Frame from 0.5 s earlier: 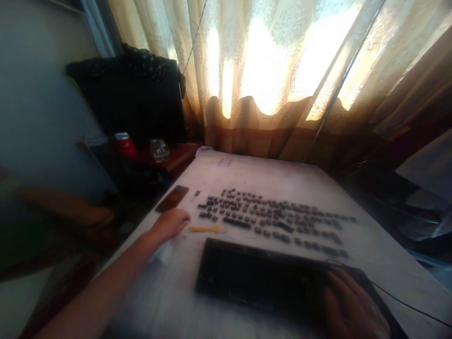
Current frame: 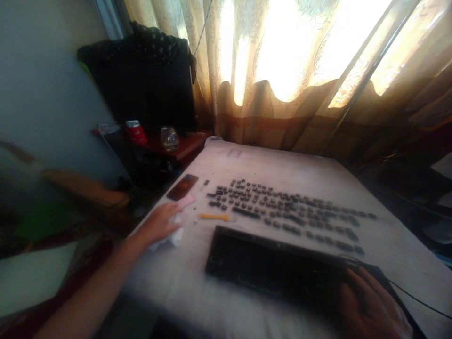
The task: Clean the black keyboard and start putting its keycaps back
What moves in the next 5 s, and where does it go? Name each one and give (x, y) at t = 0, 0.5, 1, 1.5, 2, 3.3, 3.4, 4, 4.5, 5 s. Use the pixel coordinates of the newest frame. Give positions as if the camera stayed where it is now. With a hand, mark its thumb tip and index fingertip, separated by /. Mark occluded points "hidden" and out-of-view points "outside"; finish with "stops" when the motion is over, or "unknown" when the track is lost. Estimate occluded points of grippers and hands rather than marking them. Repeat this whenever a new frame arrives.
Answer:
small yellow brush: (216, 218) (216, 218) (216, 218) (216, 218) (216, 218) (226, 215) (226, 215) (227, 214) (230, 213) (232, 212)
cotton swab: hidden hidden (261, 226) hidden hidden (283, 240) stops
left hand: (178, 224)/(181, 214) (170, 218)/(173, 216) (173, 226)/(177, 222) (181, 222)/(180, 213) (208, 228)/(211, 219) (222, 212)/(224, 218) (221, 211)/(222, 217) (222, 213)/(224, 219) stops
right hand: (345, 287)/(345, 269) (334, 273)/(329, 257) (268, 227)/(263, 225) (261, 230)/(261, 222) (269, 224)/(266, 227) (291, 241)/(285, 242) stops

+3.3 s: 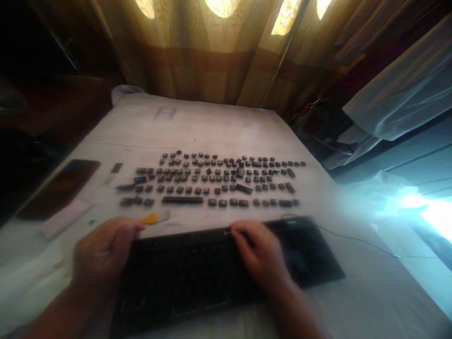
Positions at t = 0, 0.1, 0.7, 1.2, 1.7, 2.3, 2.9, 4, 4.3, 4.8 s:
small yellow brush: (149, 219) (149, 219) (149, 219) (149, 219) (150, 218) (148, 219) (116, 236) stops
cotton swab: (228, 233) (228, 232) (227, 234) (227, 233) (228, 231) (226, 235) (226, 237) (192, 301) (190, 289) (196, 250)
left hand: (130, 227)/(140, 232) (127, 226)/(137, 231) (131, 227)/(141, 232) (132, 228)/(142, 232) (133, 228)/(143, 232) (133, 227)/(144, 233) (175, 239)/(178, 234) (181, 303)/(179, 323) (182, 292)/(185, 304) (159, 252)/(166, 238)
right hand: (237, 231)/(230, 234) (236, 231)/(230, 235) (234, 230)/(227, 235) (234, 230)/(229, 235) (236, 228)/(231, 232) (234, 230)/(230, 234) (235, 232)/(231, 240) (202, 294)/(195, 306) (199, 287)/(196, 300) (207, 249)/(200, 255)

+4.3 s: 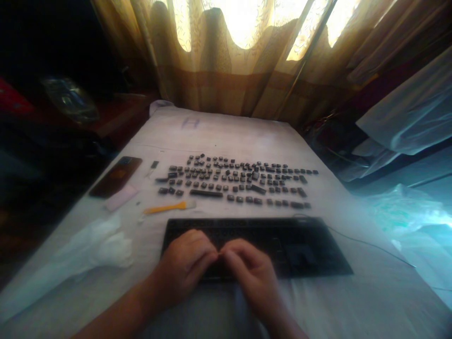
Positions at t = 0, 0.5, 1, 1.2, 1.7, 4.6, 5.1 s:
small yellow brush: (169, 207) (169, 207) (180, 200) (180, 199) (180, 201) (173, 204) (174, 205)
cotton swab: (219, 251) (222, 226) (223, 221) (222, 220) (222, 220) (212, 222) (209, 220)
left hand: (213, 251)/(214, 262) (196, 223)/(198, 216) (176, 208)/(183, 206) (175, 207)/(183, 207) (173, 206)/(181, 207) (148, 187)/(163, 196) (148, 187)/(164, 196)
right hand: (226, 250)/(223, 261) (231, 226)/(226, 230) (231, 221)/(225, 222) (230, 221)/(224, 222) (228, 220)/(223, 223) (219, 220)/(212, 222) (218, 220)/(211, 221)

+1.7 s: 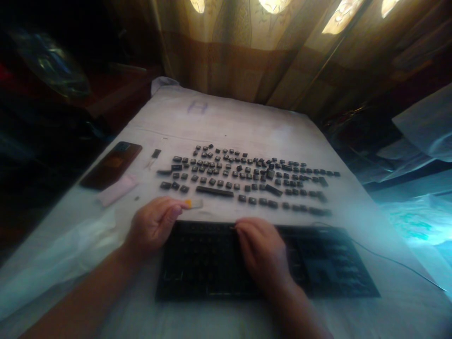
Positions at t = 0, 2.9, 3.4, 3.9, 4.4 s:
small yellow brush: (186, 203) (178, 205) stops
cotton swab: (234, 227) (221, 227) (219, 226) (212, 228) (212, 227)
left hand: (177, 207)/(186, 208) (148, 183)/(165, 193) stops
right hand: (242, 228)/(235, 229) (231, 226)/(221, 227) (230, 226)/(221, 227) (222, 227)/(212, 229) (217, 225)/(212, 231)

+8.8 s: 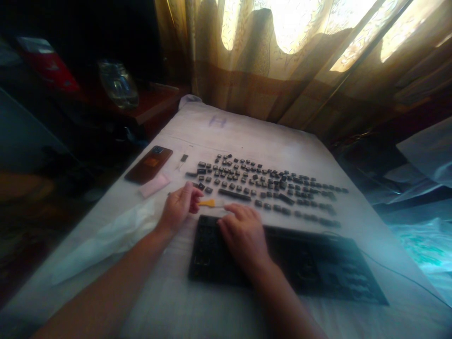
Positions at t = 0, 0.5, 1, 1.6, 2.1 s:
cotton swab: (218, 221) (221, 221) (211, 220) (205, 219) hidden
right hand: (222, 218)/(221, 224) (227, 218)/(224, 224) (218, 217)/(214, 221) (210, 216)/(208, 221) (204, 215)/(206, 220)

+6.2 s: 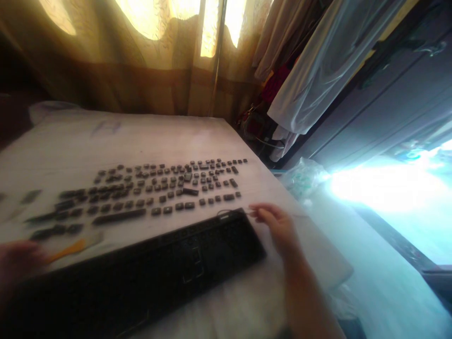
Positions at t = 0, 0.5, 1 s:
black keyboard: (152, 282) (158, 274) (169, 281)
right hand: (258, 209)/(252, 208) (253, 210)/(253, 210) (244, 220)/(249, 214)

